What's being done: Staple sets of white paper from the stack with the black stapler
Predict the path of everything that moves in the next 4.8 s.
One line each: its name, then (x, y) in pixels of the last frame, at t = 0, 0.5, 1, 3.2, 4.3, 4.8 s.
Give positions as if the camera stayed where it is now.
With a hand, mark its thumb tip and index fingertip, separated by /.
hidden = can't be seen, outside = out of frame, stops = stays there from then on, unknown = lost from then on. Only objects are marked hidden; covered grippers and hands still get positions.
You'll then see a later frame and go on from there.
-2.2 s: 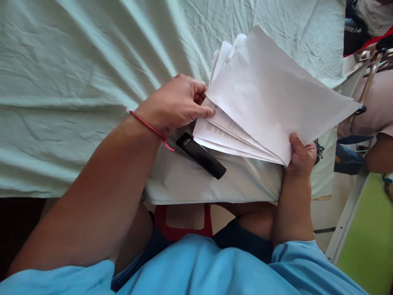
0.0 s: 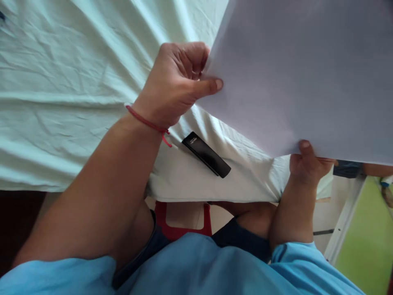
stack of white paper: (301, 74) (306, 110) (303, 81) (298, 109) (296, 113) (291, 120)
left hand: (227, 88)/(216, 80) (230, 115)/(227, 118) (224, 101)/(222, 108) unknown
right hand: (299, 141)/(317, 137) (287, 139)/(307, 134) (293, 137)/(307, 134) (304, 159)/(313, 157) (305, 159)/(313, 158) (304, 156)/(312, 157)

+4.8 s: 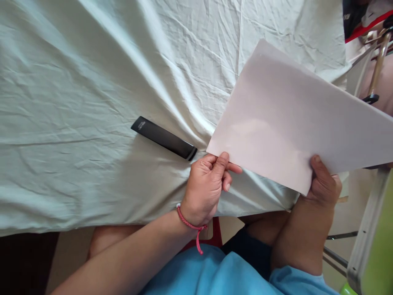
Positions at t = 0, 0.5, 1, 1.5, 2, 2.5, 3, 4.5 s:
stack of white paper: (289, 119) (279, 132) (271, 136) (267, 134) (269, 134) (267, 131) (293, 132) (282, 132)
black stapler: (164, 138) (164, 138) (164, 138) (164, 138) (173, 147) (162, 137) (157, 143) (157, 143)
left hand: (246, 143)/(232, 170) (213, 158)/(216, 173) (198, 159)/(203, 176) (164, 139)/(177, 147) (194, 142)/(198, 139) (197, 146)/(201, 141) (218, 158)/(224, 155) (228, 148)/(213, 163)
right hand: (311, 155)/(321, 154) (300, 157)/(309, 151) (291, 157)/(300, 153) (289, 157)/(296, 153) (287, 156)/(294, 151) (285, 154)/(291, 152) (318, 163)/(329, 162) (314, 153)/(315, 151)

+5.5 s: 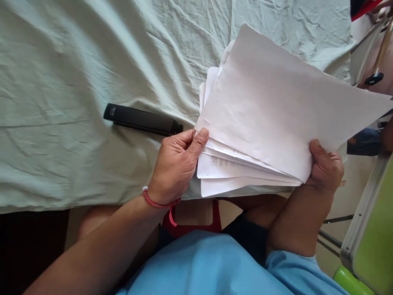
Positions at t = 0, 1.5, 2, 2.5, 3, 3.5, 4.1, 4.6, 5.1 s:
stack of white paper: (279, 111) (292, 80) (287, 98) (283, 102) (277, 108) (256, 120) (261, 110) (262, 114) (274, 109)
black stapler: (142, 120) (142, 120) (142, 120) (142, 120) (142, 120) (142, 120) (146, 125) (146, 123) (132, 118)
left hand: (223, 125)/(205, 152) (211, 142)/(204, 137) (223, 129)/(215, 141) (221, 131)/(204, 148) (192, 136)/(181, 119) (161, 109)/(149, 104) (168, 126)/(173, 126) (154, 126)/(152, 109) (193, 125)/(196, 135)
right hand: (313, 138)/(314, 138) (315, 157)/(335, 152) (303, 148)/(320, 143) (298, 145)/(312, 141) (296, 144)/(310, 140) (277, 143)/(289, 137) (277, 137)/(290, 133) (285, 137)/(297, 131) (307, 145)/(319, 139)

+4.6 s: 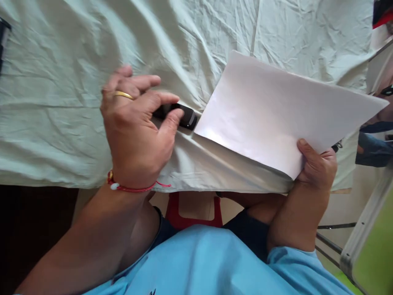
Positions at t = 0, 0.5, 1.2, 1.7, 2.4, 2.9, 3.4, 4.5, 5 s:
stack of white paper: (276, 115) (296, 111) (296, 110) (299, 105) (288, 113) (288, 111) (292, 108) (284, 111) (296, 120)
black stapler: (171, 113) (163, 106) stops
left hand: (176, 117)/(178, 100) (219, 118)/(219, 129) (237, 140)/(221, 135) (241, 132)/(216, 146) (230, 122)/(206, 145) (234, 129)/(209, 145) (228, 117)/(205, 144) (228, 143)/(222, 143) unknown
right hand: (299, 140)/(310, 134) (320, 149)/(333, 144) (320, 141)/(326, 140) (323, 141)/(328, 141) (316, 142)/(319, 141) (319, 142)/(320, 142) (319, 143)/(323, 140) (321, 167)/(340, 158) unknown

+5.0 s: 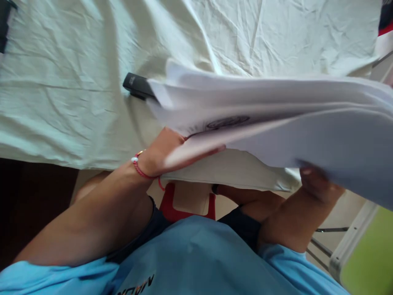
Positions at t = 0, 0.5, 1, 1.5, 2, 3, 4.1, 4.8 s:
stack of white paper: (288, 115) (302, 125) (295, 99) (292, 93) (287, 99) (283, 103) (283, 102) (286, 99)

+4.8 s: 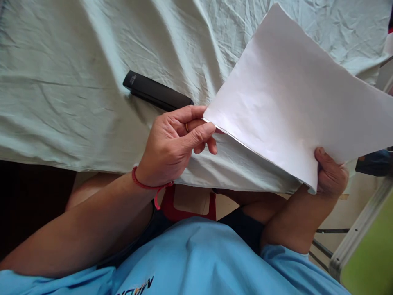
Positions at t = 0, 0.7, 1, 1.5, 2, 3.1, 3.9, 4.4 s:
stack of white paper: (295, 100) (298, 91) (299, 92) (300, 94) (302, 92) (275, 107) stops
black stapler: (158, 92) (158, 92) (158, 92) (158, 92) (158, 92) (158, 92) (148, 91) (152, 91)
left hand: (228, 128)/(221, 116) (214, 119)/(208, 127) (212, 118)/(209, 127) (221, 112)/(210, 134) (238, 125)/(213, 132) (194, 131)/(194, 136) (164, 107)/(181, 102) (177, 121)/(186, 110)
right hand: (316, 148)/(326, 146) (315, 151)/(328, 146) (315, 152)/(330, 148) (315, 154)/(331, 152) (318, 156)/(334, 153) (296, 142)/(308, 140) (297, 142)/(312, 140) (294, 141)/(308, 139)

